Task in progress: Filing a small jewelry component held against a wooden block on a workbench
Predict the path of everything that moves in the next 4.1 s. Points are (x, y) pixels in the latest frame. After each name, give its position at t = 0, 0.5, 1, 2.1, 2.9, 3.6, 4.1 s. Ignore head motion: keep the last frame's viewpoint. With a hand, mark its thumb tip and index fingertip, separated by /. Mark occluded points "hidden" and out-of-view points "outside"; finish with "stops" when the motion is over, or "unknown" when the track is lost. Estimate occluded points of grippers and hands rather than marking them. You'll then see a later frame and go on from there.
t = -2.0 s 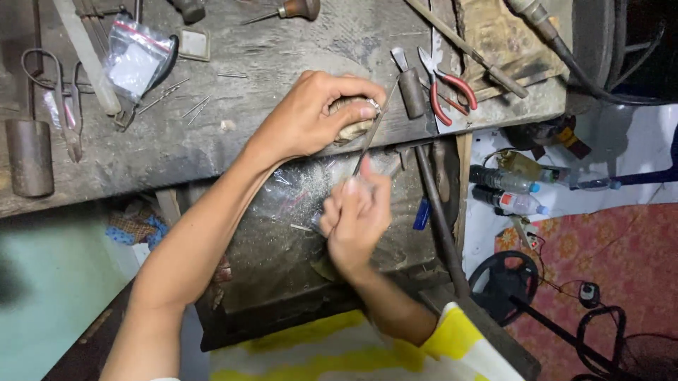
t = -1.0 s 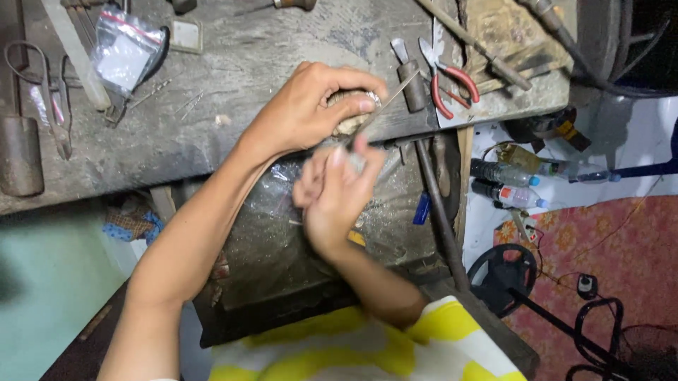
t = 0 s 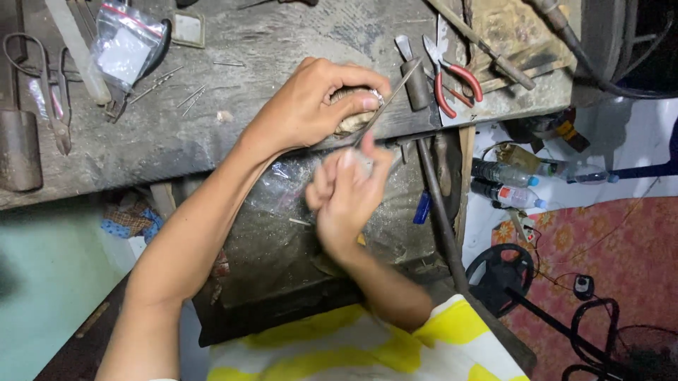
slim metal hand file: (382, 107) (386, 102) (371, 137) (386, 101) (382, 88) (381, 84) (387, 131)
right hand: (348, 155)/(356, 146) (358, 150)/(362, 151) (351, 185)/(351, 175) (375, 156)/(375, 162) (392, 142)/(389, 139) (392, 138)/(388, 131) (390, 183)/(387, 181)

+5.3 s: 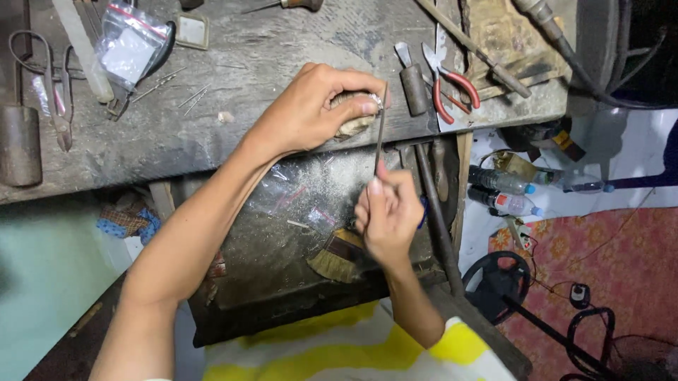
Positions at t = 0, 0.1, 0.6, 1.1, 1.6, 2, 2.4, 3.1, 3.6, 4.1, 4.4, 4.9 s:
slim metal hand file: (380, 134) (387, 92) (383, 111) (379, 129) (386, 91) (383, 110) (373, 136) (369, 134) (384, 110) (390, 107) (390, 105) (358, 131)
right hand: (372, 186)/(370, 192) (377, 148)/(377, 148) (376, 166)/(372, 165) (369, 182)/(367, 183) (370, 152)/(371, 150) (365, 165)/(366, 164) (354, 185)/(353, 179) (345, 178)/(349, 173) (354, 153)/(359, 148) (352, 142)/(357, 140) (349, 138)/(357, 138) (323, 164)/(333, 159)

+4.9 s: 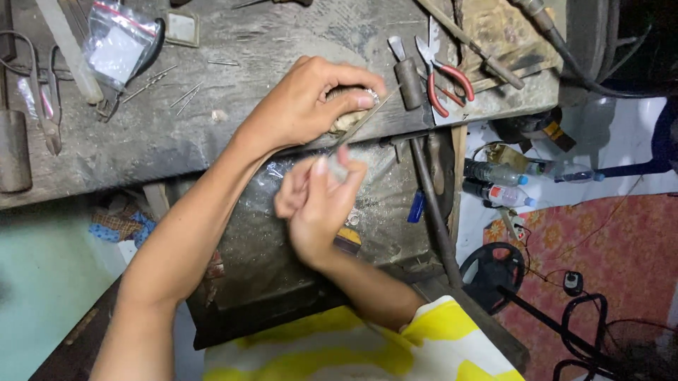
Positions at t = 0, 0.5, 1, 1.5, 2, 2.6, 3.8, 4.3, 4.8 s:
slim metal hand file: (355, 128) (362, 124) (388, 126) (367, 121) (359, 130) (360, 125) (374, 107) (377, 98) (377, 96)
right hand: (321, 162)/(331, 157) (322, 164)/(331, 156) (353, 174)/(372, 152) (344, 173)/(355, 149) (334, 179)/(344, 163) (339, 164)/(349, 148) (351, 155)/(354, 146) (360, 149)/(363, 146) (368, 156)/(363, 148)

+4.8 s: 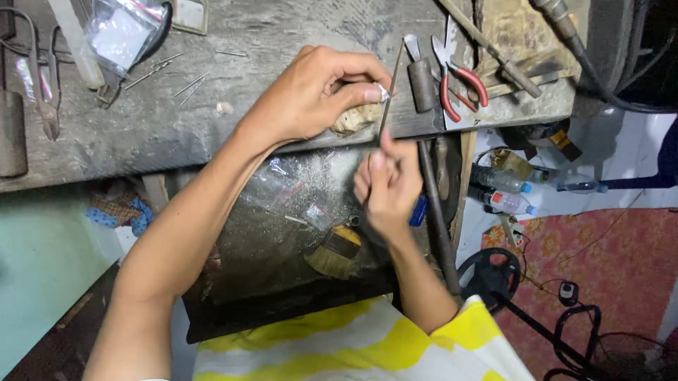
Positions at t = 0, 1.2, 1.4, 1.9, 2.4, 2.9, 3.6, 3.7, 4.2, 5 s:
slim metal hand file: (389, 97) (388, 112) (388, 85) (396, 115) (386, 89) (396, 113) (391, 116) (393, 115) (386, 71) (390, 70)
right hand: (375, 158)/(371, 150) (385, 170)/(381, 165) (390, 144)/(387, 143) (411, 163)/(409, 159) (403, 130)/(398, 123) (417, 161)/(413, 154) (398, 168)/(392, 164) (402, 168)/(398, 164) (395, 128)/(391, 123) (388, 132)/(387, 126)

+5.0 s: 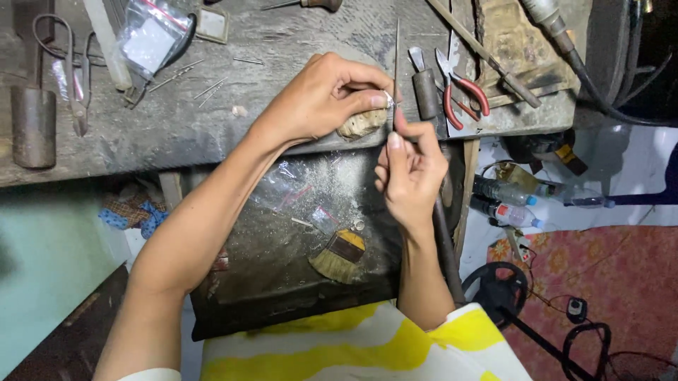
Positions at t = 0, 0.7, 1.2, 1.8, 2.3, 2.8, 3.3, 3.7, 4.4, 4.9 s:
slim metal hand file: (396, 78) (397, 90) (391, 110) (393, 108) (403, 92) (386, 122) (397, 73) (427, 70) (406, 137) (394, 118)
right hand: (393, 136)/(392, 131) (386, 144)/(384, 136) (376, 167)/(375, 165) (364, 157)/(370, 150) (374, 138)/(377, 132) (366, 173)/(366, 173) (391, 134)/(388, 131) (418, 134)/(421, 106) (410, 176)/(416, 158) (398, 161)/(396, 147)

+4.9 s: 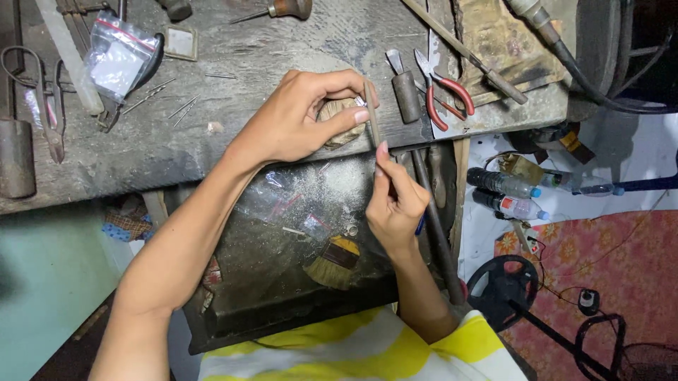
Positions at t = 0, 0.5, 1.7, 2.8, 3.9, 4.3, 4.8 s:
slim metal hand file: (375, 124) (386, 136) (373, 133) (394, 102) (366, 128) (377, 103) (363, 130)
right hand: (382, 167)/(379, 153) (389, 177)/(393, 160) (377, 171)/(374, 160) (380, 161)/(397, 129) (346, 181)/(360, 152) (354, 154)/(359, 135) (337, 183)/(345, 163)

